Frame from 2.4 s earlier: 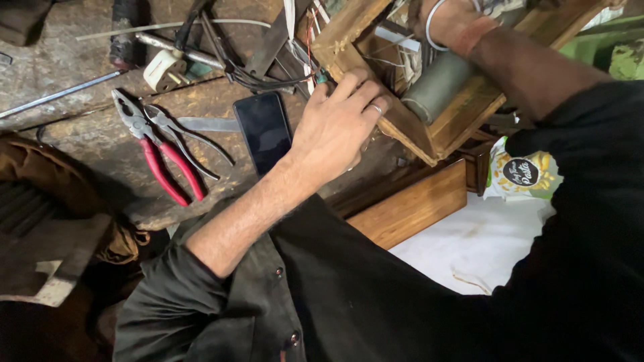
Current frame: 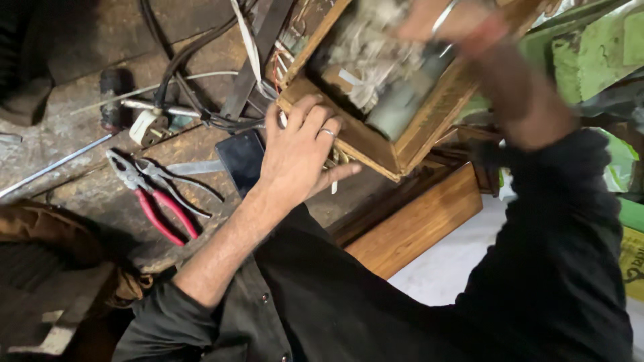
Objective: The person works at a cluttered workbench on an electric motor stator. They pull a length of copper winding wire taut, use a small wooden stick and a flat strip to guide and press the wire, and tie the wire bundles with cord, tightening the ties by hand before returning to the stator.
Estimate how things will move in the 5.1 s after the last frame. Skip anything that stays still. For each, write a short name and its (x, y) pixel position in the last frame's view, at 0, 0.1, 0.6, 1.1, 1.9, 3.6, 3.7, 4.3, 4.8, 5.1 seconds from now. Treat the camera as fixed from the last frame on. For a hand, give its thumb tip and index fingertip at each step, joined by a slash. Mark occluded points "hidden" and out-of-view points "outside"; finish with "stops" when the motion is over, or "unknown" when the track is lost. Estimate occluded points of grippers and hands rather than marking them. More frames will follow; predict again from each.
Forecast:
open wooden box: (392, 75) (396, 73) (384, 76) (383, 88) (383, 93) (393, 73) (392, 72) (382, 86) stops
tangled bundle of white cord and sleeving: (367, 40) (383, 38) (369, 55) (372, 77) (375, 97) (382, 89) (381, 88) (363, 86) stops
thin cream insulating sleeve: hidden hidden hidden hidden hidden hidden (424, 24) (333, 169) (167, 241) (66, 269)
left hand: (353, 169)/(336, 121) (373, 167)/(336, 109) (350, 196)/(345, 79) (344, 198)/(335, 133) (344, 208)/(347, 101) (355, 186)/(348, 97) (358, 182)/(355, 89) (317, 259)/(299, 206) outside (68, 302)/(64, 285)
right hand: (375, 67)/(381, 44) (355, 103)/(358, 80) (353, 141)/(362, 141) (374, 36)/(384, 27) (386, 47)/(404, 47) unknown

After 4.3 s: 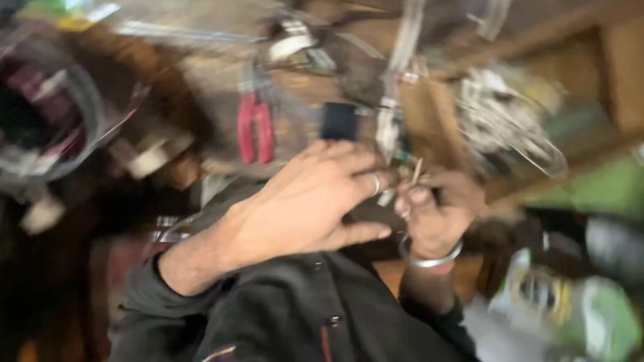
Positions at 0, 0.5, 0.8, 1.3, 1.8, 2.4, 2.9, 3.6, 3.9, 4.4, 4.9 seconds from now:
thin cream insulating sleeve: (416, 173) (258, 145) (180, 113) (176, 119) (166, 122) (163, 131) (183, 133) (169, 128) (209, 189) (226, 208) (241, 170)
black-handled wire cutters: (275, 103) (275, 103) (275, 103) (275, 103) (275, 103) (275, 103) (275, 103) (275, 103) (275, 103) (275, 103) (286, 126)
thin copper lead wire: hidden hidden (165, 133) (158, 122) (152, 111) (151, 116) (157, 118) (134, 108) hidden hidden hidden
left hand: (374, 234)/(387, 180) (104, 180)/(108, 164) (158, 142)/(160, 127) (112, 160)/(115, 120) (142, 121)/(136, 109) (129, 115)/(149, 107) (135, 112)/(158, 105) (116, 114)/(136, 99) (165, 213)/(184, 178) (234, 204)/(228, 200) (246, 165)/(257, 168)
right hand: (418, 183)/(414, 185) (266, 168)/(262, 140) (187, 139)/(188, 116) (191, 135)/(191, 123) (179, 131)/(179, 118) (171, 154)/(166, 138) (207, 149)/(198, 139) (198, 145)/(202, 150) (224, 189)/(242, 178) (282, 139)/(285, 116) (293, 143)/(287, 136)

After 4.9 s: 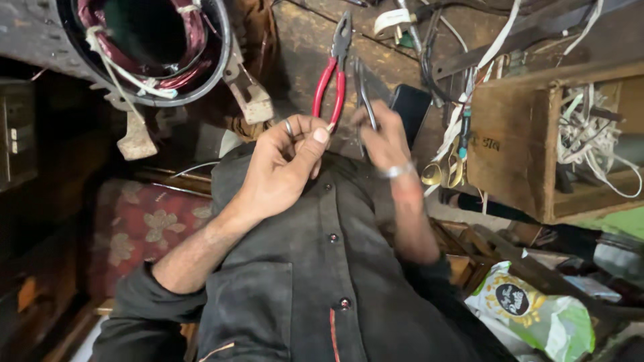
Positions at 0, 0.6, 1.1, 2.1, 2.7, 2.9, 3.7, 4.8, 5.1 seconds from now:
thin cream insulating sleeve: (314, 138) (323, 140) (314, 148) (354, 144) (428, 107) (466, 133) (519, 152) (353, 150) (311, 110)
black-handled wire cutters: (364, 101) (362, 155) (360, 158) (360, 63) stops
thin copper lead wire: hidden hidden hidden hidden (364, 109) (407, 119) (435, 169) (294, 135) (265, 87)
left hand: (323, 134)/(328, 139) (329, 139)/(334, 137) (336, 145)/(337, 146) (316, 125)/(300, 83) (316, 126)/(338, 89) (355, 132)/(381, 100) (419, 175)/(402, 168) (269, 129)/(293, 108) (255, 122)/(254, 64)
right hand: (356, 119)/(350, 111) (378, 177)/(365, 150) (373, 169)/(362, 163) (338, 156)/(331, 151) (402, 117)/(401, 109) (440, 128)/(436, 118) (468, 177)/(508, 137) (311, 143)/(322, 136) (284, 108)/(298, 101)

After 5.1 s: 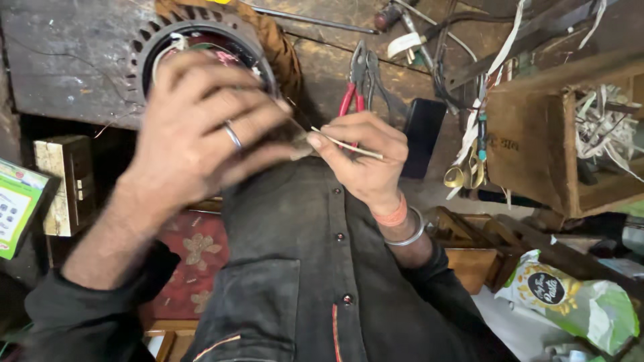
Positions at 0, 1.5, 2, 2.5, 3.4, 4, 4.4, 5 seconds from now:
thin cream insulating sleeve: (349, 146) (291, 101) stops
thin cream insulating sleeve: hidden hidden (365, 91) (384, 104) (366, 99) (361, 97) (365, 104) (361, 107)
black-handled wire cutters: (376, 82) (376, 82) (376, 82) (376, 82) (378, 108) (379, 138) (374, 133) (374, 125)
white plug with dark cable: (404, 45) hidden hidden (388, 89) stops
thin copper lead wire: (304, 127) (379, 137) stops
left hand: (299, 159)/(297, 112) (395, 102)/(384, 73) (388, 71)/(369, 45) (375, 102)/(374, 96) (365, 92)/(368, 83) (357, 89)/(369, 80) (365, 99)/(375, 84) (363, 101)/(369, 92)

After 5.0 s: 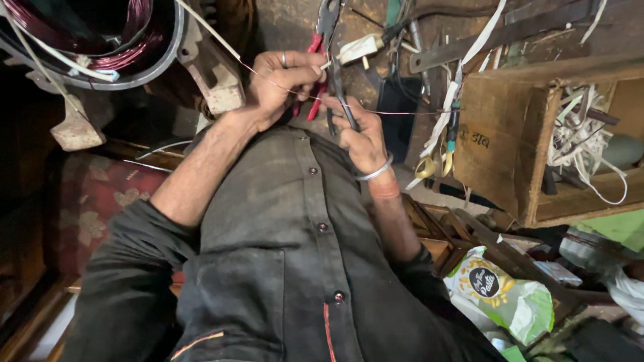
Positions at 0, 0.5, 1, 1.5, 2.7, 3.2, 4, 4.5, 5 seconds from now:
thin cream insulating sleeve: (324, 66) (327, 61) (323, 62) (317, 59) (402, 107) (444, 203) (426, 198) (425, 199) (403, 196)
thin copper lead wire: hidden hidden hidden hidden hidden (368, 218) (347, 191) stops
left hand: (331, 61)/(339, 52) (335, 52)/(344, 44) (326, 55)/(341, 47) (320, 53)/(337, 38) (245, 175)/(230, 161) (346, 212)/(328, 202) (321, 188)/(309, 183) (325, 185)/(312, 181) (335, 190)/(317, 183)
right hand: (338, 126)/(316, 85) (343, 117)/(316, 87) (339, 114)/(309, 87) (326, 90)/(323, 96) (398, 114)/(398, 94) (433, 209)/(438, 193) (411, 204)/(423, 188) (412, 205)/(426, 189) (379, 201)/(395, 186)

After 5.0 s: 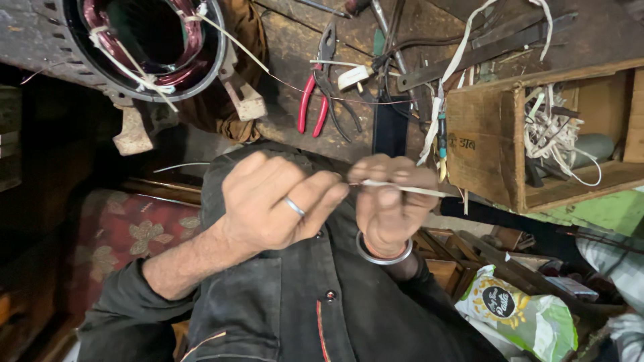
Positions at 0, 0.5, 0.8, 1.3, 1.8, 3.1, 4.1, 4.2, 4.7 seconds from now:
thin cream insulating sleeve: (404, 188) (376, 172) (327, 163) (251, 128) (192, 99) (120, 91) stops
black smartphone: (390, 129) (390, 129) (390, 129) (390, 129) (390, 129) (393, 129) (415, 106) stops
thin copper lead wire: (354, 183) (317, 169) (281, 151) (221, 111) (176, 71) (140, 185) (111, 179) (135, 186) (162, 189)
left hand: (345, 183)/(330, 175) (274, 162)/(286, 142) (252, 158)/(259, 131) (200, 113)/(183, 71) (183, 109)/(176, 37) (127, 151)/(101, 129) (114, 202)/(128, 216) (143, 215)/(156, 229) (173, 271)/(185, 263)
right hand: (384, 194)/(396, 179) (347, 172)/(355, 161) (292, 165)/(301, 151) (230, 119)/(235, 110) (193, 101)/(183, 89) (372, 140)/(409, 117) (366, 145)/(368, 126) (365, 146)/(365, 129) (340, 105)/(346, 98)

